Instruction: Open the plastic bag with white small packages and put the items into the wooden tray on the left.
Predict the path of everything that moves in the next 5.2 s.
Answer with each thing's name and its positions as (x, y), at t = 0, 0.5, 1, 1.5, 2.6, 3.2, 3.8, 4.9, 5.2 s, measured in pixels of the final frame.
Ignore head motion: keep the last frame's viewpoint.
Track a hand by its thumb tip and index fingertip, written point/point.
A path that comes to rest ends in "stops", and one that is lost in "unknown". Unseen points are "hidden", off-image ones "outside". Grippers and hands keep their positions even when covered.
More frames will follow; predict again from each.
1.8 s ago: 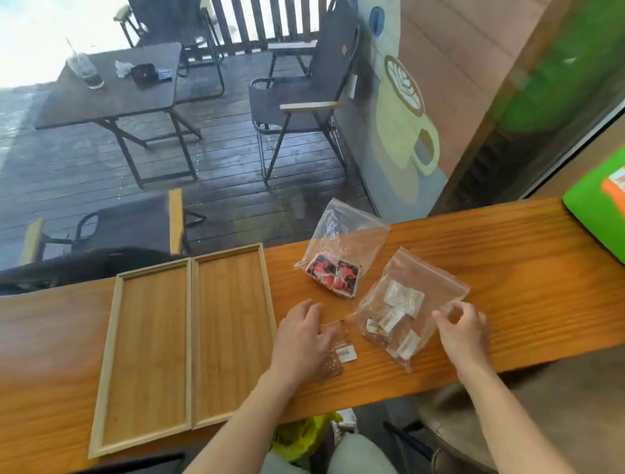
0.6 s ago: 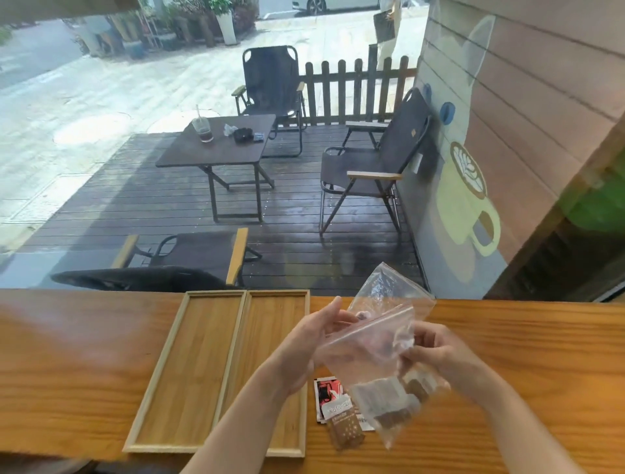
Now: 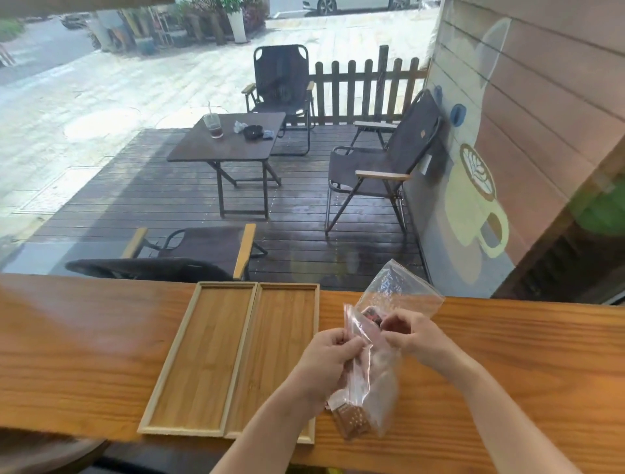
clear zip bag for white packets: (369, 371) (366, 384) (368, 396) (370, 390) (374, 361) (382, 380) (397, 380) (381, 364) (317, 360)
bunch of white and brown packets: (373, 396) (371, 407) (369, 410) (373, 409) hidden (378, 399) (385, 404) (378, 384) (312, 378)
left hand: (362, 340)/(369, 351) (367, 351)/(374, 358) (387, 347)/(376, 364) (391, 349)/(372, 367) (390, 398)/(389, 400) (359, 358)/(364, 358) (397, 343)/(370, 320) (365, 335)/(351, 343) (293, 336)/(290, 339)
right hand: (379, 338)/(377, 334) (355, 359)/(354, 353) (368, 369)/(367, 367) (384, 400)/(383, 409) (385, 396)/(387, 396) (408, 376)/(410, 372) (418, 343)/(439, 378) (417, 344)/(421, 338) (350, 339)/(358, 334)

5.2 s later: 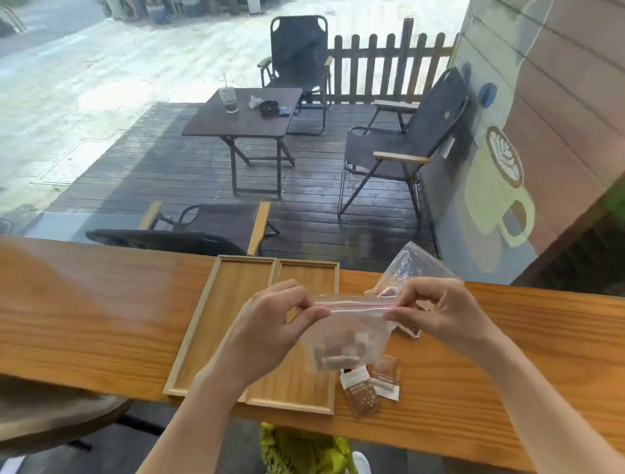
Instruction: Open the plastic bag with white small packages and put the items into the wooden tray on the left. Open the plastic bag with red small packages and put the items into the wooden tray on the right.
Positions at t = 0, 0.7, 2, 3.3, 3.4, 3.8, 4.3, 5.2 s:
clear zip bag for white packets: (347, 334) (139, 354) (184, 329) (184, 347) (181, 339) (161, 291) (212, 330) (450, 371)
bunch of white and brown packets: (344, 351) (207, 384) (228, 352) (239, 305) (236, 307) (234, 302) stops
left hand: (328, 308)/(321, 312) (165, 314)/(167, 325) (177, 365)/(179, 370) (194, 345)/(205, 355) (188, 342)/(199, 346) (175, 319)/(157, 319) (218, 321)/(211, 334) (322, 339)/(314, 304)
right hand: (385, 314)/(389, 310) (218, 319)/(225, 322) (232, 369)/(230, 378) (227, 343)/(224, 356) (231, 332)/(222, 347) (246, 301)/(234, 310) (278, 314)/(278, 324) (492, 384)/(485, 386)

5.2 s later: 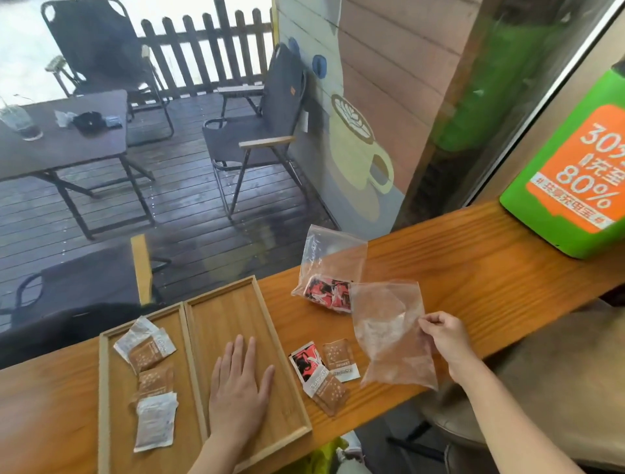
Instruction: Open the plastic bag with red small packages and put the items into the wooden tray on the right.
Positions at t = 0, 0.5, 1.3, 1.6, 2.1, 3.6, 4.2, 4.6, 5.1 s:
clear zip bag for red packets: (330, 268) (330, 268) (316, 261) (293, 258) (254, 358) (218, 397) (223, 382) (224, 395) (214, 403)
bunch of red packets: (329, 292) (329, 292) (326, 291) (315, 274) (277, 353) (239, 420) (235, 403) (231, 422) (208, 397)
left hand: (271, 366)/(247, 331) (273, 362)/(249, 341) (267, 360)/(254, 349) (262, 346)/(253, 332) (237, 341)/(240, 348) (231, 364)/(233, 387) (235, 403)/(227, 431) (218, 387)/(221, 400) (174, 388)/(177, 401)
right hand: (420, 319)/(415, 324) (424, 285)/(424, 286) (331, 250)/(331, 256) (307, 235)/(308, 248) (241, 325)/(250, 331) (245, 389)/(247, 411) (250, 393)/(254, 393) (222, 380)/(234, 410) (242, 380)/(245, 379)

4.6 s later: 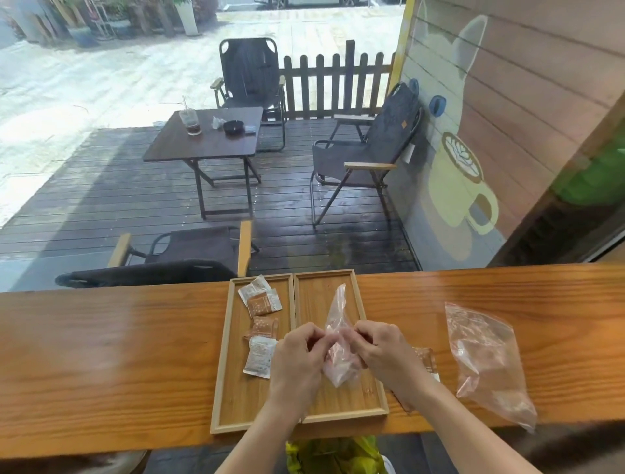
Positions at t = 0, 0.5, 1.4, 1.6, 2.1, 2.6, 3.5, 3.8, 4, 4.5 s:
clear zip bag for red packets: (340, 340) (331, 343) (332, 334) (332, 334) (338, 367) (330, 345) (330, 335) (328, 327) (329, 336) (342, 345)
bunch of red packets: (340, 364) (328, 337) (331, 341) (331, 337) (348, 403) (343, 384) (336, 363) (328, 333) (320, 323) (330, 325)
left hand: (337, 332)/(337, 343) (307, 319)/(309, 329) (321, 353)/(322, 347) (321, 349)/(321, 341) (308, 331)/(309, 334) (315, 335)/(293, 307) (312, 369)/(314, 371) (304, 342)/(306, 341) (307, 352)/(309, 351) (318, 337)/(307, 354)
right hand: (341, 328)/(348, 353) (353, 335)/(358, 335) (340, 333)/(337, 290) (352, 344)/(347, 329) (358, 332)/(365, 331) (342, 353)/(350, 299) (362, 368)/(363, 375) (359, 331)/(357, 336) (359, 345)/(359, 348) (372, 329)/(353, 348)

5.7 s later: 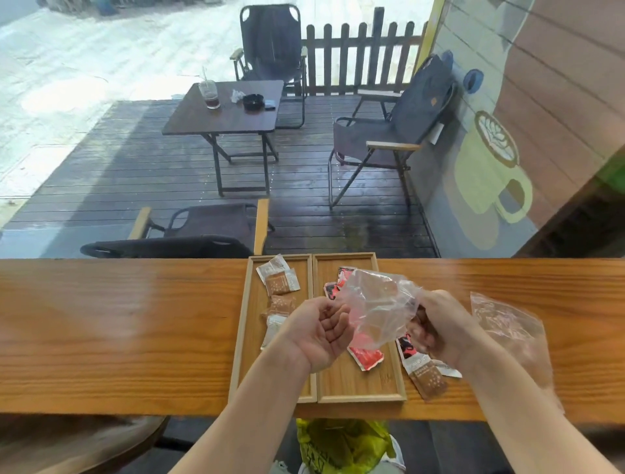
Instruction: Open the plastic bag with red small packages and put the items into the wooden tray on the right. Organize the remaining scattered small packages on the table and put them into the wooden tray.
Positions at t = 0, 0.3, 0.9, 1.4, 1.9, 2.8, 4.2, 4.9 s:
clear zip bag for red packets: (379, 307) (390, 314) (525, 336) (541, 334) stops
red and black packet: (407, 347) (407, 347) (407, 347) (407, 347) (407, 347) (417, 352) (348, 353) (348, 353)
brown and white packet: (426, 376) (426, 376) (426, 376) (426, 376) (426, 376) (442, 362) (356, 316) (289, 350)
brown and white packet: (447, 367) (447, 367) (447, 367) (447, 367) (447, 367) (447, 367) (361, 325) (297, 359)
left hand: (345, 305)/(353, 312) (362, 308)/(375, 317) (392, 345)/(364, 307) (387, 350)/(359, 311) (386, 349)/(360, 312) (421, 352)/(413, 318) (309, 345)/(285, 325) (276, 369)/(255, 356)
right hand: (402, 307)/(408, 318) (418, 307)/(409, 318) (561, 352)/(557, 352) (617, 347)/(606, 348) (427, 349)/(429, 337) (434, 369)/(447, 368) (344, 333)/(346, 319) (285, 349)/(295, 328)

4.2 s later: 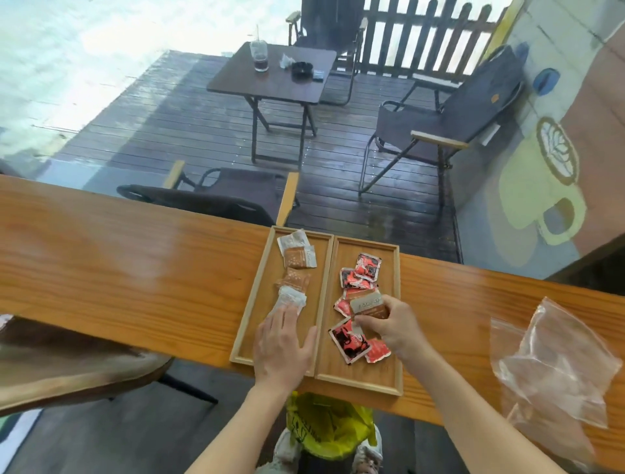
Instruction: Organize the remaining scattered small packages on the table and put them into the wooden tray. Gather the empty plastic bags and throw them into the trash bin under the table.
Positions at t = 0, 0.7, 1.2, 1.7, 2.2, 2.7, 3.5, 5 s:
clear zip bag for white packets: (535, 403) (535, 403) (535, 403) (535, 403) (535, 403) (540, 400) (571, 425) (330, 424)
clear zip bag for red packets: (564, 362) (564, 362) (564, 362) (552, 366) (547, 357) (514, 382) (534, 402) (333, 413)
brown and white packet: (368, 305) (295, 323) stops
brown and white packet: (371, 315) (301, 333) (296, 337) stops
left hand: (316, 323)/(296, 299) (279, 338)/(262, 321) (382, 322)/(370, 289) (477, 358)/(462, 315) (483, 359)/(463, 315) (477, 359)/(463, 315) (476, 392)/(459, 344) (458, 417)/(434, 377)
right hand: (353, 319)/(357, 305) (291, 321)/(304, 304) (421, 305)/(426, 291) (609, 369)/(611, 370) (590, 357)/(601, 361) (544, 388)/(558, 395) (581, 414)/(583, 415) (341, 425)/(343, 427)

